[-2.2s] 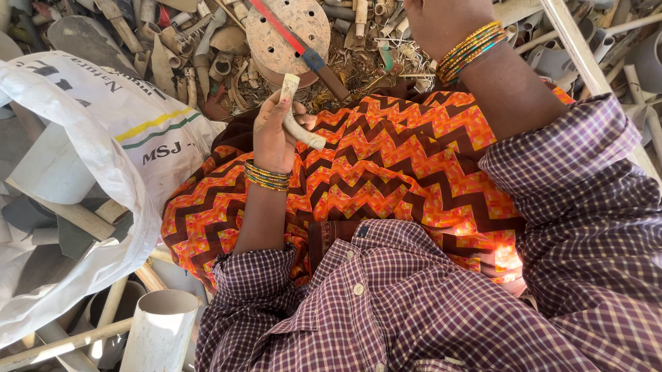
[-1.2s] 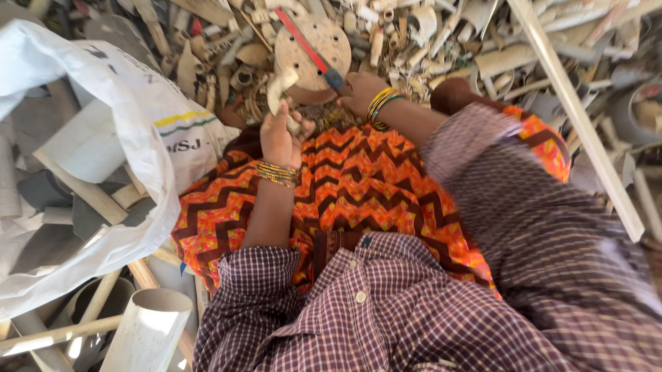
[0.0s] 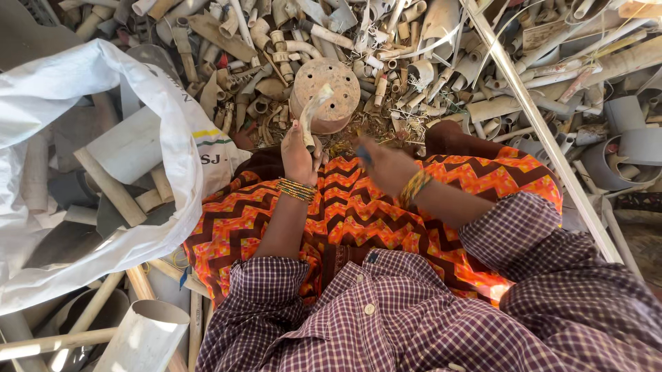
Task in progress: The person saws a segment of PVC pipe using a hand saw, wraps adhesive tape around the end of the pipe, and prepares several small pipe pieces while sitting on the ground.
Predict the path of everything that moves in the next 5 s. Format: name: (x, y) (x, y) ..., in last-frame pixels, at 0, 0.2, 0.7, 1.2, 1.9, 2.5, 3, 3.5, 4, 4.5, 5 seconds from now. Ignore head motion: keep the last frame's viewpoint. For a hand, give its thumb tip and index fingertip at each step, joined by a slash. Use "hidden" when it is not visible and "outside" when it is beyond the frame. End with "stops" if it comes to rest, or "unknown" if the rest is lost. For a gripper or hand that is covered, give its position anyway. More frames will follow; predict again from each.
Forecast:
red-bladed hand saw: (354, 148) (341, 145) (329, 141) (328, 144) (329, 145) (355, 138) (348, 144) (336, 137) (347, 150) (357, 139) (341, 122)
left hand: (293, 119)/(311, 114) (294, 122)/(313, 116) (293, 128)/(320, 122) (295, 130)/(317, 127) (295, 130)/(313, 136) (295, 131)/(310, 129) (299, 133)/(299, 123) (308, 135)/(302, 118) (310, 134)/(305, 117) (303, 134)/(305, 121) (299, 133)/(323, 129)
right hand: (361, 164)/(359, 135) (359, 157)/(355, 137) (357, 161)/(354, 141) (360, 171)/(355, 156) (360, 172)/(357, 156) (363, 155)/(363, 132) (353, 163)/(356, 134) (352, 162)/(357, 136) (355, 160)/(358, 136) (358, 154)/(362, 128) (360, 153)/(363, 129)

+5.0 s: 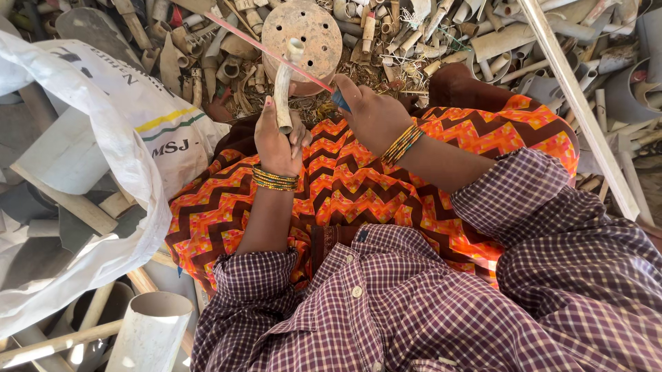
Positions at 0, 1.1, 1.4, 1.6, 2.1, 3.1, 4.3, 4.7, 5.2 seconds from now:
curved white PVC pipe: (282, 83) (285, 84) (284, 86) (284, 86) (335, 104) (290, 63) stops
red-bladed hand saw: (313, 80) (330, 109) (314, 93) (330, 109) (364, 34) (320, 96) (340, 97) (313, 101) (317, 98)
left hand: (266, 101)/(293, 92) (267, 100)/(297, 90) (266, 100)/(296, 90) (266, 99)/(296, 88) (285, 104)/(326, 105) (283, 95)/(272, 80) (284, 95)/(273, 83) stops
right hand: (340, 114)/(340, 85) (336, 137)/(332, 107) (340, 129)/(338, 109) (338, 135)/(335, 114) (343, 81)/(346, 64) (341, 126)/(338, 100) (341, 126)/(339, 95) (342, 128)/(335, 101) (343, 124)/(341, 96)

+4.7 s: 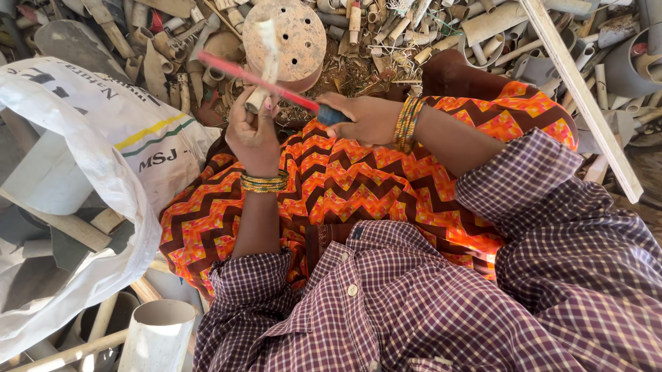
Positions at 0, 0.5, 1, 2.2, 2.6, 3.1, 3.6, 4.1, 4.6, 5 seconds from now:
curved white PVC pipe: (270, 64) (271, 64) (274, 63) (278, 68) (273, 66) (277, 76) (282, 91) stops
red-bladed hand saw: (298, 99) (302, 96) (310, 92) (308, 80) (306, 97) (322, 92) (318, 79) (327, 94) (326, 95) (327, 104)
left hand: (265, 97)/(256, 84) (265, 98)/(257, 87) (264, 98)/(258, 86) (261, 101)/(265, 87) (253, 102)/(260, 88) (243, 104)/(253, 99) (255, 106)/(254, 101) (280, 114)/(269, 107) (285, 111)/(273, 105) (287, 112)/(275, 107)
right hand: (330, 124)/(321, 97) (331, 120)/(327, 91) (337, 115)/(332, 85) (325, 121)/(324, 92) (329, 131)/(328, 106) (339, 120)/(332, 92) (346, 119)/(340, 91) (351, 117)/(339, 86) (354, 112)/(342, 82) (348, 122)/(337, 91)

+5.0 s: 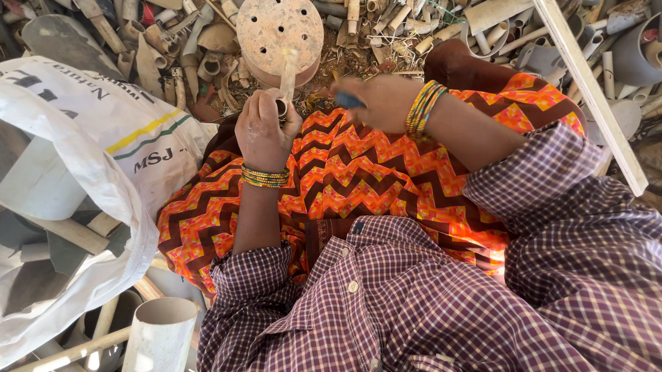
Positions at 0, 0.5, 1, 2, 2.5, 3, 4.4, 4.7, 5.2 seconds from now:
curved white PVC pipe: (288, 81) (288, 79) (304, 106) (266, 93) (273, 93) (282, 85) (286, 93) (268, 92) (271, 94)
red-bladed hand saw: (329, 94) (335, 89) (340, 17) (300, 85) (310, 82) (301, 95) (300, 99) (314, 106) (295, 77)
left hand: (288, 102)/(275, 97) (287, 102)/(277, 94) (271, 104)/(271, 85) (258, 92)/(268, 99) (263, 94)/(271, 101) (279, 94)/(270, 99) (279, 93)/(273, 104) (244, 90)/(272, 105) (254, 86)/(274, 108)
right hand: (350, 113)/(340, 80) (347, 107)/(336, 76) (329, 75)/(340, 77) (320, 124)/(321, 95) (327, 114)/(326, 84) (326, 117)/(327, 88) (324, 123)/(325, 94) (324, 125)/(323, 95) (315, 114)/(319, 83)

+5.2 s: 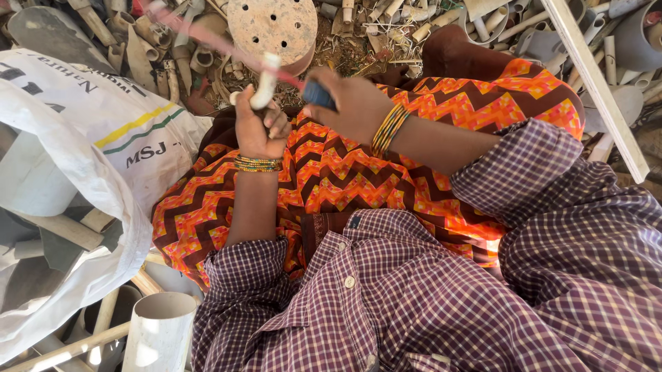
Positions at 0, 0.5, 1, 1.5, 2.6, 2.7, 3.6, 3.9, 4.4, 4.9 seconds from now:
curved white PVC pipe: (263, 93) (293, 79) (268, 73) (264, 75) (26, 194) outside stops
red-bladed hand saw: (284, 75) (339, 21) (309, 87) (288, 82) outside outside outside outside outside outside
short pipe fitting with red end: (348, 7) (348, 7) (348, 7) (348, 7) (348, 7) (348, 7) (348, 7) outside outside (405, 20)
left hand: (246, 86)/(267, 107) (264, 78)/(277, 80) (276, 83)/(275, 75) (269, 82)/(280, 84) outside (60, 153)/(12, 139) (340, 22)/(344, 9) (339, 19)/(336, 7) outside (395, 49)/(394, 9)
right hand: (307, 112)/(310, 80) (317, 63)/(329, 66) (310, 104)/(316, 73) (314, 111)/(312, 79) outside outside (556, 18)/outside (568, 9)/outside (522, 14)/outside (466, 36)/(471, 28)

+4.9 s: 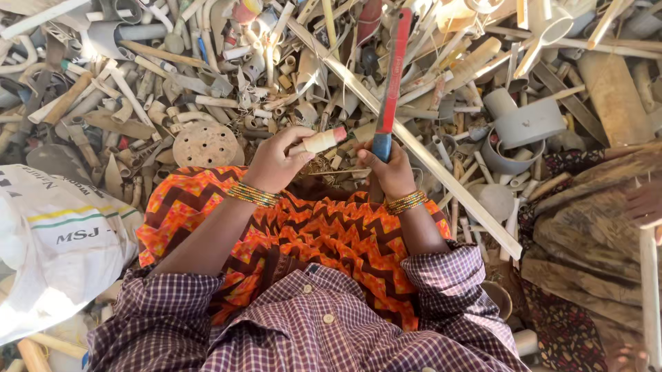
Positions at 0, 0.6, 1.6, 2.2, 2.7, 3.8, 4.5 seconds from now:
red-bladed hand saw: (388, 109) (373, 98) (292, 148) (217, 152) (205, 150) stops
short pipe fitting with red end: (321, 141) (310, 148) (192, 158) (184, 165) (259, 183) (263, 187) (270, 190)
left hand: (313, 156)/(311, 133) (294, 160)/(294, 139) (203, 158)/(183, 152) (193, 165)/(177, 156) (261, 187)/(249, 168) (269, 193)/(258, 174) (272, 194)/(263, 177)
right hand: (363, 151)/(368, 147) (342, 138)/(351, 128) (301, 175)/(302, 159) (243, 180)/(241, 153) (282, 167)/(277, 171) (285, 175)/(281, 178) (285, 179)/(283, 182)

